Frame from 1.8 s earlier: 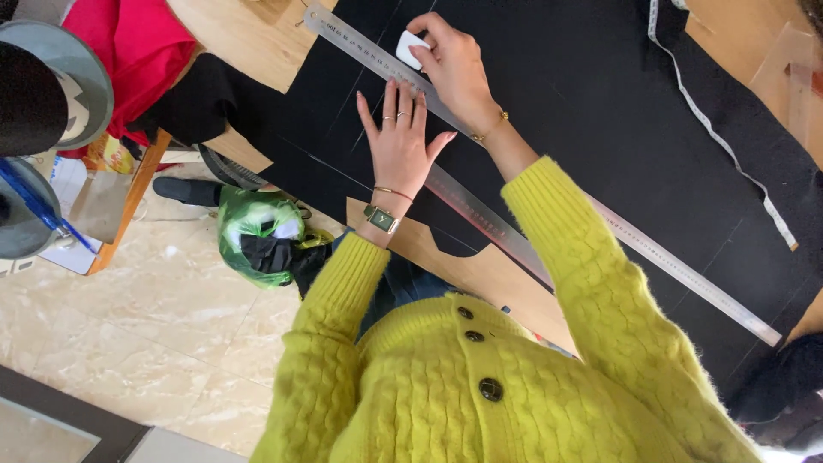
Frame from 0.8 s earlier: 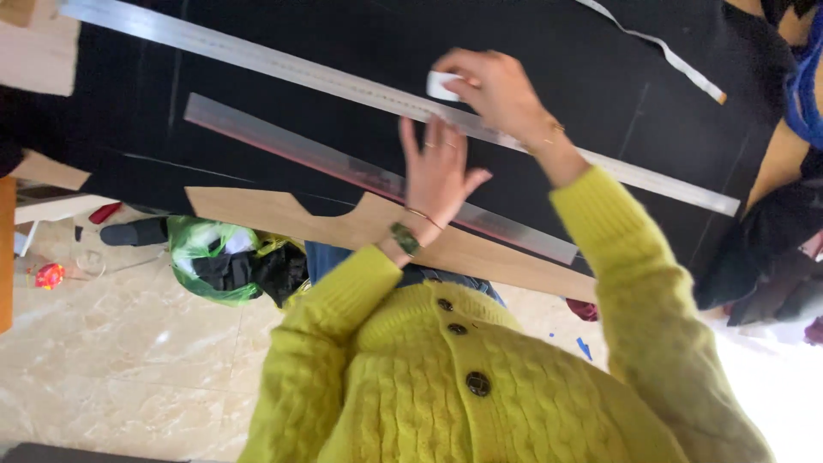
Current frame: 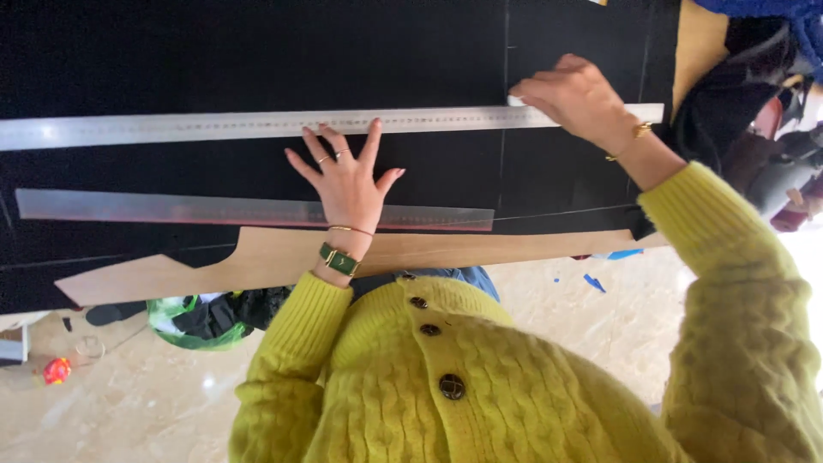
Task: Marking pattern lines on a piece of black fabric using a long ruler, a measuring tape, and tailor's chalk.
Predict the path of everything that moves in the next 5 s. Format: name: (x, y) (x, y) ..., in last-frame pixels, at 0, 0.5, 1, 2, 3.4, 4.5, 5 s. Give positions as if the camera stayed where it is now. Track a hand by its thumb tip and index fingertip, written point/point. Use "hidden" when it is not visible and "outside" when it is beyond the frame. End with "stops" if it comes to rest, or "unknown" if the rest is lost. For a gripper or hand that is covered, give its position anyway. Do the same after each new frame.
white tailor's chalk: (517, 100) (526, 115) (461, 109) outside (382, 186) (360, 35) (358, 46)
long steel ruler: (309, 123) (301, 124) (301, 77) outside hidden hidden hidden
clear ruler with red edge: (257, 212) (257, 212) (257, 212) (259, 211) (268, 22) (267, 26) (262, 27)
left hand: (401, 169)/(377, 116) (361, 143)/(332, 110) (365, 95)/(336, 50) (302, 225)/(268, 202) (281, 8)/outside (282, 13)/outside (282, 15)/outside
right hand: (519, 96)/(517, 96) (534, 116)/(534, 106) (468, 101)/(472, 89) outside (393, 187)/(394, 189) (368, 39)/(371, 27) (368, 56)/(362, 42)

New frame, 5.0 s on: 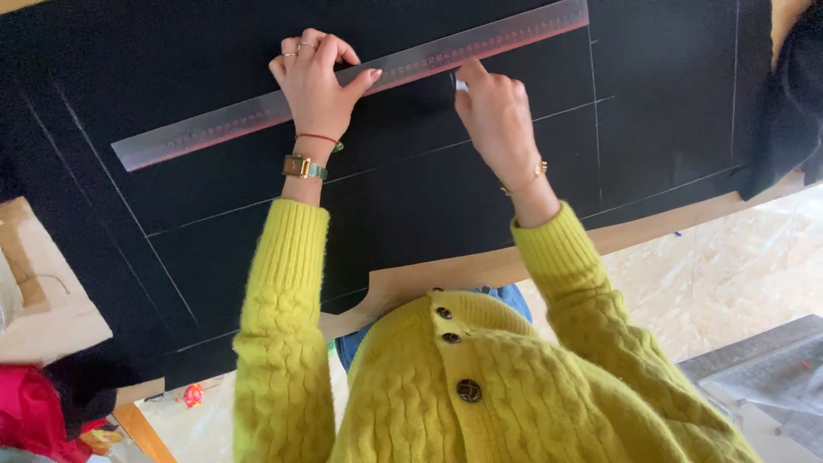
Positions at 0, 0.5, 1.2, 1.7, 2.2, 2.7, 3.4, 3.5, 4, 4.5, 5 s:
white tailor's chalk: (460, 84) (417, 103) (424, 127) (427, 90) (422, 87) (415, 230) (412, 255) (412, 257) stops
right hand: (471, 91)/(464, 79) (424, 98)/(425, 84) (428, 127)/(430, 101) (432, 89)/(435, 67) (426, 90)/(425, 75) (412, 224)/(402, 216) (413, 254)/(403, 238) (412, 256)/(402, 241) (411, 262)/(402, 245) stops

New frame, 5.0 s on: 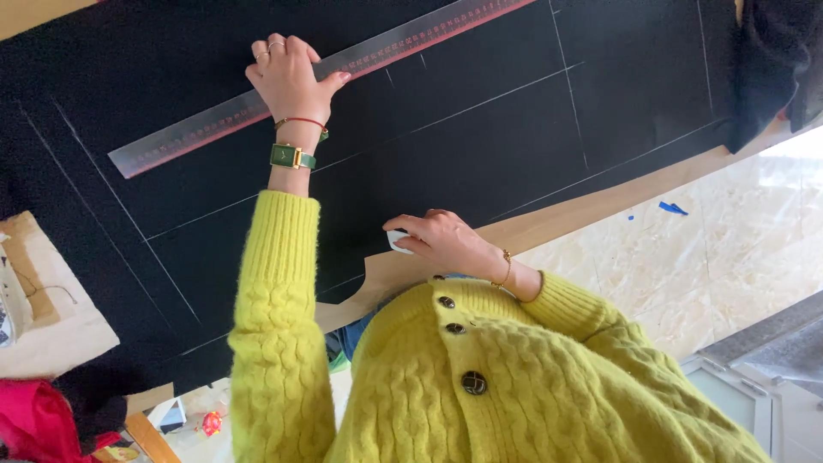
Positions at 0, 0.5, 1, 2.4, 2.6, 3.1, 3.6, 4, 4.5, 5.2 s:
white tailor's chalk: (399, 240) (407, 245) (415, 250) (479, 188) (478, 189) (453, 204) (448, 202) (459, 230) hidden hidden
clear ruler with red edge: (327, 71) (378, 153) (393, 198) (396, 199) (393, 199) (393, 200) (393, 201) (389, 202) (397, 191) (413, 167)
left hand: (345, 72)/(312, 62) (378, 158)/(365, 149) (398, 192)/(386, 194) (406, 193)/(391, 193) (405, 193)/(390, 193) (406, 194)/(389, 192) (405, 194)/(390, 192) (402, 191)/(388, 191) (403, 183)/(390, 189) (417, 203)/(407, 189)
right hand: (397, 241)/(386, 227) (403, 248)/(393, 230) (410, 256)/(401, 238) (478, 192)/(479, 183) (477, 192)/(477, 186) (458, 205)/(456, 193) (448, 204)/(447, 192) (465, 236)/(454, 212) (669, 216)/(671, 206) (755, 88)/(780, 48)

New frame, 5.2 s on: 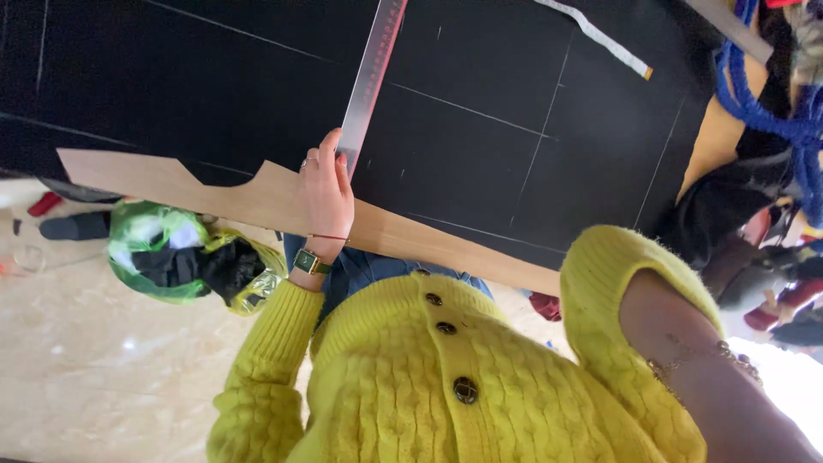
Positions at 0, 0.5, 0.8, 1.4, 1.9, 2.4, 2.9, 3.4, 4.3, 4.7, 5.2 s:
white tailor's chalk: hidden hidden hidden (633, 190) (576, 183) (561, 176) (473, 105) outside (392, 246) (398, 223) (329, 146)
clear ruler with red edge: (358, 122) (355, 148) (357, 152) (356, 155) (354, 154) (353, 157) (358, 166) (361, 143) (356, 165) (352, 179) (336, 178)
left hand: (339, 156)/(339, 136) (350, 176)/(353, 150) (350, 179)/(356, 152) (348, 179)/(352, 155) (349, 179)/(356, 155) (350, 180)/(357, 158) (372, 118)/(385, 88) (370, 134)/(390, 41) (372, 128)/(367, 63) (341, 235)/(312, 231) (294, 251)/(279, 245)
right hand: (648, 264)/(676, 244) (711, 262)/(760, 218) (739, 272)/(791, 211) (636, 189)/(611, 196) (595, 181)/(566, 192) (580, 175)/(554, 182) (482, 106)/(478, 109) outside (394, 242)/(393, 233) (405, 222)/(399, 201) (337, 137)/(336, 152)

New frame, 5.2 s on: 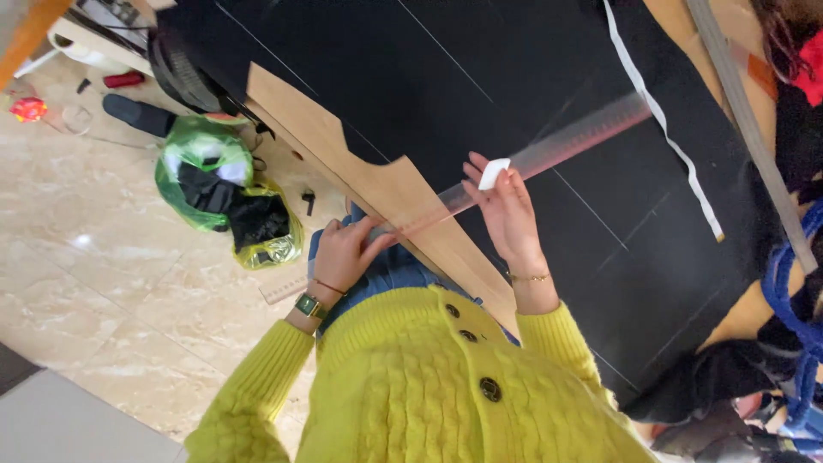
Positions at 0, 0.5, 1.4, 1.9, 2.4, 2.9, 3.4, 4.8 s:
white tailor's chalk: (492, 174) (375, 68) (419, 109) (420, 108) (420, 109) (420, 108) (418, 80) outside
clear ruler with red edge: (460, 197) (297, 45) (243, 15) (245, 13) (240, 13) (236, 14) (241, 13) (238, 5)
left hand: (393, 237)/(380, 226) (294, 74)/(288, 36) (238, 28)/(240, 5) (240, 26)/(239, 2) (235, 28)/(235, 4) (232, 27)/(231, 5) (235, 29)/(232, 5) (232, 22)/(226, 2)
right hand: (505, 170)/(495, 181) (389, 71)/(374, 61) (431, 105)/(423, 116) (430, 105)/(421, 114) (431, 107)/(424, 115) (432, 106)/(423, 115) (428, 77)/(422, 84) outside

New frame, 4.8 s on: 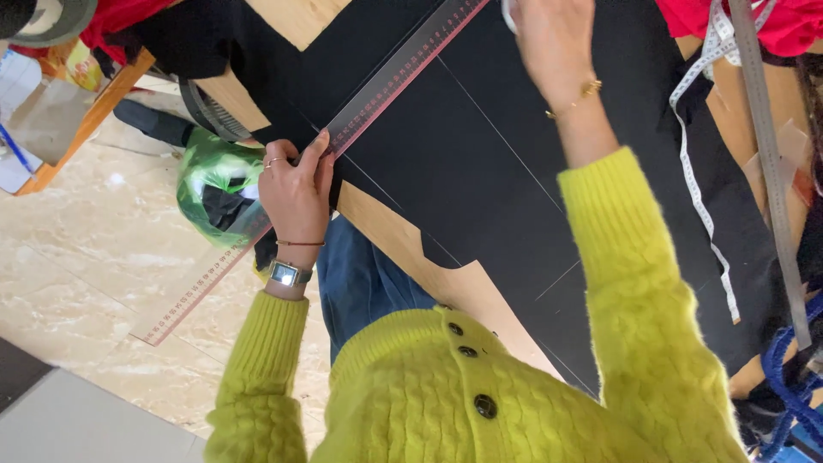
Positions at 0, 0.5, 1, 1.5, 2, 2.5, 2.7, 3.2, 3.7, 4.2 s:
white tailor's chalk: (509, 15) (391, 119) (391, 113) (409, 174) (425, 232) (505, 330) (555, 308) (565, 334) (572, 334) (576, 327)
clear ruler with red edge: (334, 136) (326, 142) (328, 140) (327, 140) (326, 145) (524, 180) (548, 190) (590, 233) (514, 274) (505, 297)
left hand: (327, 152)/(323, 134) (324, 150)/(320, 132) (325, 150)/(319, 133) (325, 150)/(320, 133) (328, 155)/(317, 126) (533, 136)/(523, 136) (566, 206)/(561, 211) (588, 263)/(599, 255) (489, 304)/(481, 300) (484, 326)/(495, 308)
right hand: (529, 7)/(530, 9) (395, 119)/(390, 105) (396, 116)/(390, 101) (383, 116)/(378, 107) (430, 230)/(424, 221) (519, 327)/(511, 322) (571, 310)/(570, 309) (583, 338)/(570, 332) (586, 334)/(577, 331) (588, 326)/(582, 327)

